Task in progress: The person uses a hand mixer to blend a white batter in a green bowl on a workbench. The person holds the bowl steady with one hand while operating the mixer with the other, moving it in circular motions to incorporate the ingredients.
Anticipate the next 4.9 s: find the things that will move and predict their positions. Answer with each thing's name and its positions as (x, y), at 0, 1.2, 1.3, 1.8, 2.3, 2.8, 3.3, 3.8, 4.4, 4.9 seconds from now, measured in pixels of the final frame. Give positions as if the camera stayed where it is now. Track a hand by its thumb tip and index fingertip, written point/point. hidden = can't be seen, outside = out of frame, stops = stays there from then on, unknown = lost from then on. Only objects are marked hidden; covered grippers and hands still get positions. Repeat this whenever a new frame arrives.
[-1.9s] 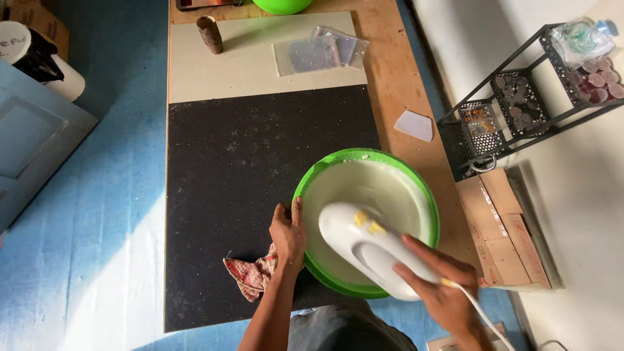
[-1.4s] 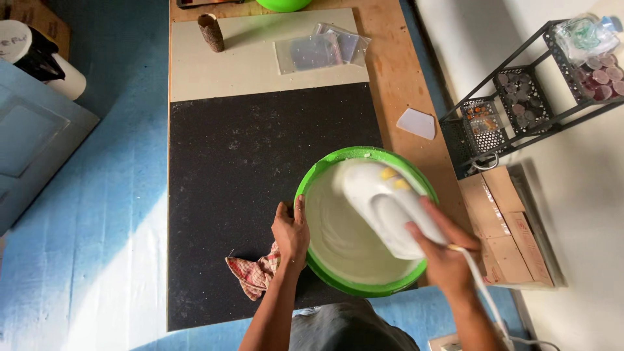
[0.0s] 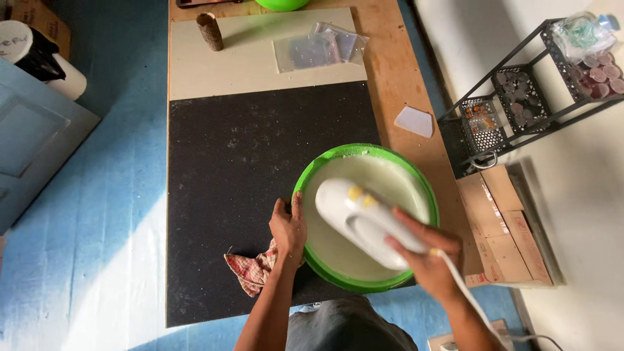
white electric hand mixer: (371, 222) (427, 223) (404, 207) (448, 249) (386, 260) (376, 212) (428, 209) (450, 253) (438, 265) (380, 259)
left hand: (298, 193)/(294, 213) (412, 183)/(422, 186) (372, 160)/(384, 144) (303, 186)/(299, 178) stops
right hand: (389, 242)/(401, 212) (433, 232)/(446, 212) (412, 222)/(428, 197) (470, 260)/(487, 235) (405, 282)/(406, 251) (396, 228)/(410, 201) (445, 222)/(466, 199) (473, 264)/(489, 237) (458, 283)/(474, 250) (402, 281)/(401, 249)

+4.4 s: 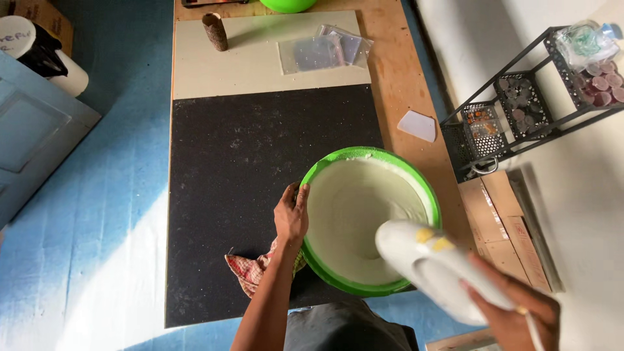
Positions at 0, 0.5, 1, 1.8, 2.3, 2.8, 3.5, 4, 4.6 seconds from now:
white electric hand mixer: (442, 270) (384, 263) (375, 217) (388, 269) (371, 223) (413, 205) (398, 205) (461, 254) (439, 278)
left hand: (305, 185)/(306, 184) (304, 185)/(303, 183) (305, 186)/(304, 182) (303, 186)/(304, 184) (304, 186)/(304, 184) (305, 185)/(304, 182) (336, 188)/(324, 167) (458, 219)/(458, 213) (292, 200)/(310, 192)
right hand: (462, 288)/(479, 256) (406, 285)/(406, 253) (396, 235)/(408, 206) (414, 292)/(413, 259) (392, 241)/(402, 211) (433, 218)/(451, 193) (414, 218)/(429, 192) (470, 256)/(484, 235) (459, 299)/(472, 268)

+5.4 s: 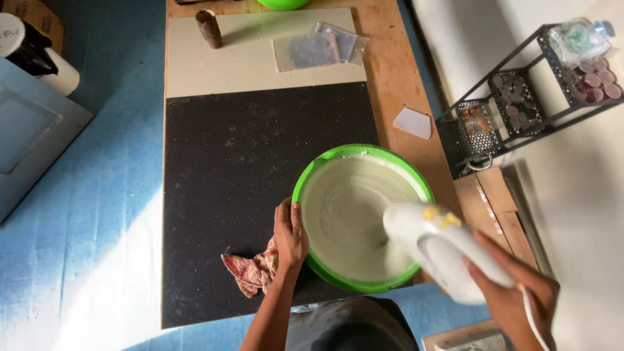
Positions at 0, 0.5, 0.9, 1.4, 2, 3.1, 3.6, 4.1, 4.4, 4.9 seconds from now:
white electric hand mixer: (446, 251) (391, 263) (403, 202) (441, 237) (442, 251) (391, 265) (372, 224) (408, 204) (419, 271) (380, 253)
right hand: (468, 264)/(483, 235) (414, 282)/(417, 255) (422, 214)/(438, 190) (461, 248)/(480, 223) (466, 268)/(479, 235) (416, 282)/(416, 253) (392, 242)/(400, 212) (428, 219)/(440, 196) (443, 294)/(453, 260) (402, 275)/(401, 240)

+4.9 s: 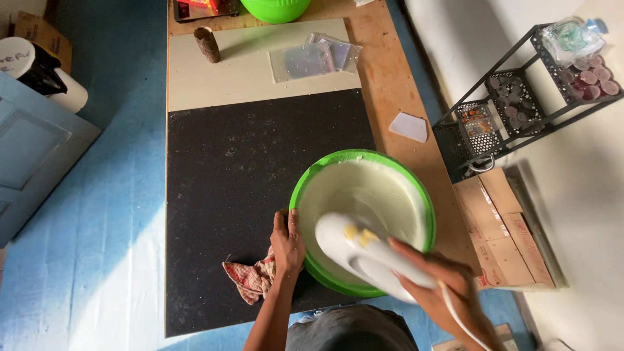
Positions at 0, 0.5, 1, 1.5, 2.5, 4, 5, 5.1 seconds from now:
white electric hand mixer: (373, 255) (368, 217) (428, 217) (437, 274) (417, 210) (381, 205) (431, 263) (439, 237)
left hand: (293, 211)/(297, 217) (291, 204)/(284, 199) (408, 202)/(404, 176) (428, 249)/(421, 244) (286, 271)/(278, 259) (290, 255)/(275, 243) stops
right hand: (396, 276)/(394, 242) (390, 231)/(396, 201) (443, 227)/(456, 201) (452, 299)/(455, 259) (437, 219)/(452, 194) (402, 220)/(415, 191) (453, 281)/(465, 248) (458, 250)/(473, 223)

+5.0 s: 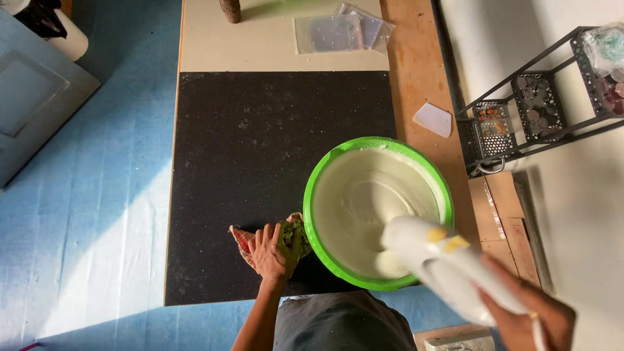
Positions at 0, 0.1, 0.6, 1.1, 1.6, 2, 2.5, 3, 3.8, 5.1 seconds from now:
white electric hand mixer: (451, 268) (465, 243) (439, 273) (392, 237) (421, 203) (447, 252) (444, 267) (399, 252) (455, 236) (441, 210)
right hand: (473, 289)/(491, 258) (483, 258)/(505, 233) (461, 300)/(477, 264) (413, 261)/(423, 233) (439, 221)/(463, 195) (471, 270)/(489, 244) (467, 286)/(485, 258) (426, 275)/(432, 245) (475, 248)/(498, 223) (459, 224)/(483, 202)

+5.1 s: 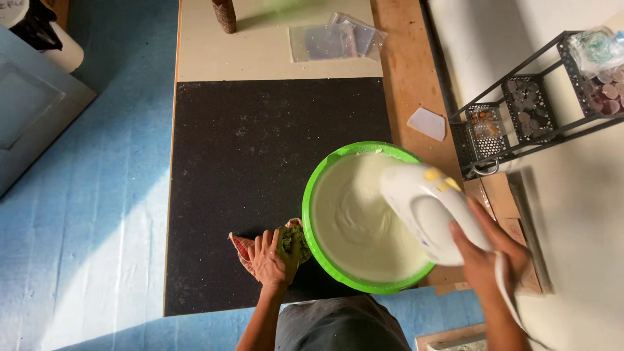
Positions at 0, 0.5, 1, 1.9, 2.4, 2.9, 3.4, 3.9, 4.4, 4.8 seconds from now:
white electric hand mixer: (436, 212) (454, 245) (437, 269) (415, 207) (416, 273) (435, 209) (457, 264) (413, 264) (397, 236) (440, 220)
right hand: (454, 225)/(475, 202) (474, 256)/(493, 230) (463, 287)/(477, 255) (434, 221)/(454, 196) (447, 288)/(452, 269) (455, 221)/(475, 196) (476, 277)/(493, 250) (439, 278)/(444, 249) (422, 252)/(433, 223) (459, 230)/(479, 206)

